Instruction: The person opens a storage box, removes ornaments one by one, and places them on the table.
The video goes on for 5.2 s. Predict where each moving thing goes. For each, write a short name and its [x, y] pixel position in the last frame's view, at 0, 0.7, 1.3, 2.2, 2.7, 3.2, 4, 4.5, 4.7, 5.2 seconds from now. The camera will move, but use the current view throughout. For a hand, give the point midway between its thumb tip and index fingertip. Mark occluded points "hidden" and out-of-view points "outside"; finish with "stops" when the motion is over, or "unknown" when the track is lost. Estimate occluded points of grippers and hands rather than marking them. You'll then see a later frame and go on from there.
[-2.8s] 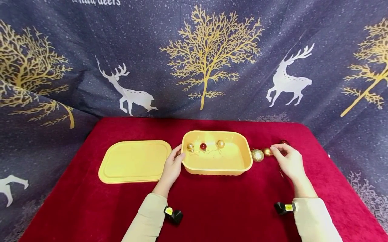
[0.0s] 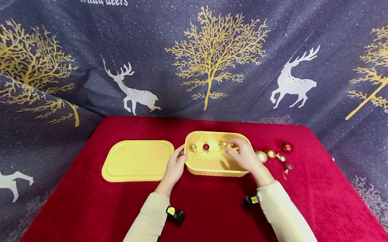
small gold ball ornament: [223, 145] [223, 145] [223, 148] [225, 150] [228, 147] [230, 147] [237, 147] [242, 149] [245, 150] [248, 152]
right hand: [226, 146] [222, 147] [221, 148] [224, 152] [226, 148] [228, 148] [235, 148] [241, 149] [243, 149] [248, 146]

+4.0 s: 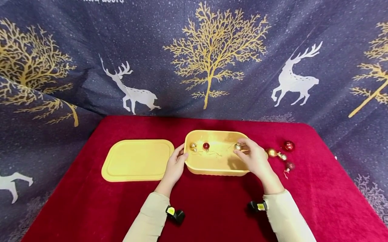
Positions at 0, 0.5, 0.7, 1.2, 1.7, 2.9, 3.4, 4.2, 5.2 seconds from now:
small gold ball ornament: [238, 147] [243, 148] [245, 149] [248, 151] [256, 148] [281, 148] [289, 150] [291, 154] [292, 158]
right hand: [236, 147] [242, 148] [244, 148] [249, 145] [258, 142] [286, 142] [295, 143] [298, 148] [297, 150]

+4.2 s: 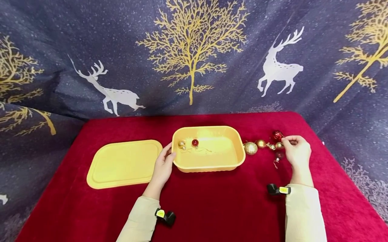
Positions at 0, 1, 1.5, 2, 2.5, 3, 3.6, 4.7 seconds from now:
right hand: [286, 139] [284, 140] [273, 136] [255, 137] [244, 137] [232, 139] [219, 141] [199, 147]

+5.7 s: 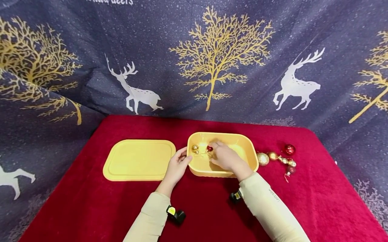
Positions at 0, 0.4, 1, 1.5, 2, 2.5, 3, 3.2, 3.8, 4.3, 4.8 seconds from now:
small shiny red ball ornament: [210, 149] [212, 152] [216, 154] [219, 153] [225, 152] [227, 157] [231, 161] [238, 162] [248, 165] [253, 158] [267, 154]
right hand: [210, 157] [214, 154] [215, 156] [216, 155] [223, 155] [226, 153] [232, 151] [236, 151] [248, 150] [260, 146] [277, 140]

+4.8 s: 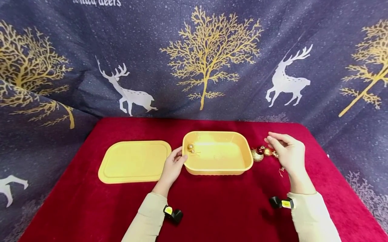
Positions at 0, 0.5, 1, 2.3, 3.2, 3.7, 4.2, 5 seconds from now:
small shiny red ball ornament: [260, 151] [269, 155] [274, 158] [277, 160] hidden hidden [275, 162] [275, 162]
right hand: [269, 136] [278, 139] [282, 144] [282, 148] [267, 145] [254, 146] [243, 146] [223, 149]

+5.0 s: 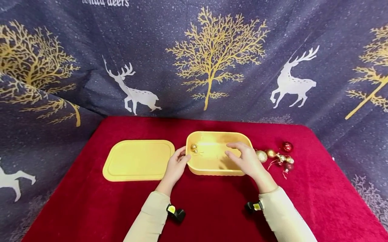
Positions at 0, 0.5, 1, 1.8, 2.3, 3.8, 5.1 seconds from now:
small gold ball ornament: [193, 147] [193, 147] [193, 147] [193, 147] [194, 146] [223, 154] [252, 151]
right hand: [226, 149] [214, 152] [205, 153] [202, 154] [203, 151] [227, 143] [263, 140]

